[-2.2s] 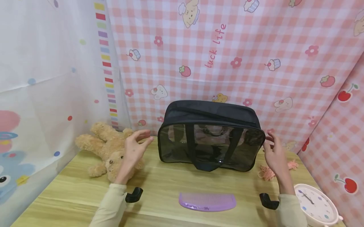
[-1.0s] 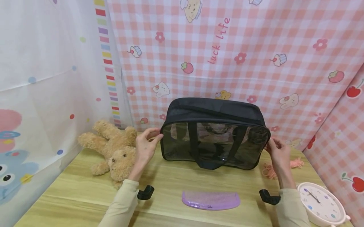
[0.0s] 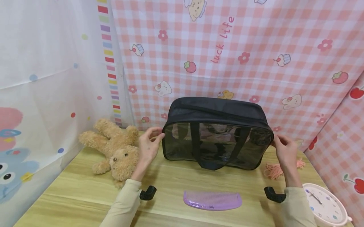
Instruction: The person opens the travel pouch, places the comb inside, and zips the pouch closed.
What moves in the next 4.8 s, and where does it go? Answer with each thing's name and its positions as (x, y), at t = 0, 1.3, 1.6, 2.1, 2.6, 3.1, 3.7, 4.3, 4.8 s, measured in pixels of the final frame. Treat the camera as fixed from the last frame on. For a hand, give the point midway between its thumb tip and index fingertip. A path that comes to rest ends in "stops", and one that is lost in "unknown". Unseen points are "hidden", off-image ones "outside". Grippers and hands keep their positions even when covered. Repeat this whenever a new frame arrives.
right hand: (266, 133) (266, 119) (265, 118) (257, 114) (254, 112) (249, 111) (238, 110) (224, 105) (211, 102)

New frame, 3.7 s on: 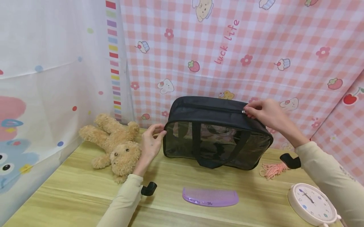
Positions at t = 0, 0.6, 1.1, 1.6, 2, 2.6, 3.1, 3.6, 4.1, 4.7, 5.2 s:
right hand: (240, 110) (227, 105) (214, 101) (204, 99) (195, 98) (185, 97) (188, 98) (209, 109) (226, 133) (226, 173) (226, 185)

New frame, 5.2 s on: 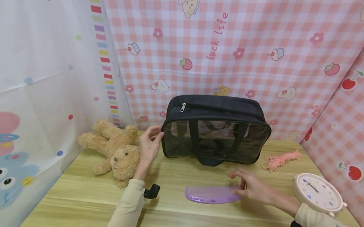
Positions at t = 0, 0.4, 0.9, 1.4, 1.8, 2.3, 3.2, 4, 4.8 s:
purple plastic comb: (214, 195) (214, 195) (215, 196) (216, 196) (216, 199) (217, 187) (228, 148) (244, 115) (248, 103)
right hand: (226, 181) (226, 186) (227, 190) (231, 187) (229, 182) (234, 172) (250, 141) (268, 113) (269, 95)

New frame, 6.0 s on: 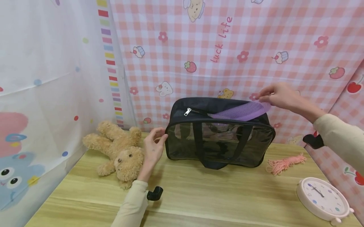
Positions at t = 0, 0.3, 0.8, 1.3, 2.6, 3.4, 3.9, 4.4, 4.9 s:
right hand: (253, 99) (247, 101) (246, 104) (245, 103) (186, 105) (183, 114) (185, 114) stops

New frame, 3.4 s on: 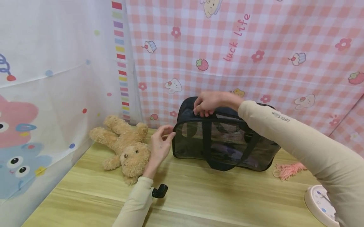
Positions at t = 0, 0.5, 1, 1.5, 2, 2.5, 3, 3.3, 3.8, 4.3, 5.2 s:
right hand: (193, 113) (195, 113) (196, 112) (197, 113) (197, 108) (201, 103) (202, 101) (205, 103) (209, 103) (213, 103) (222, 104)

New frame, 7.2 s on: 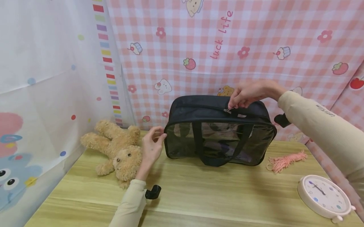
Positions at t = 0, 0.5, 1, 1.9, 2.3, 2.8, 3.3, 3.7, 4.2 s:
right hand: (226, 106) (229, 107) (242, 107) (262, 112) (269, 114) (272, 116) (274, 122) (275, 124) (272, 125)

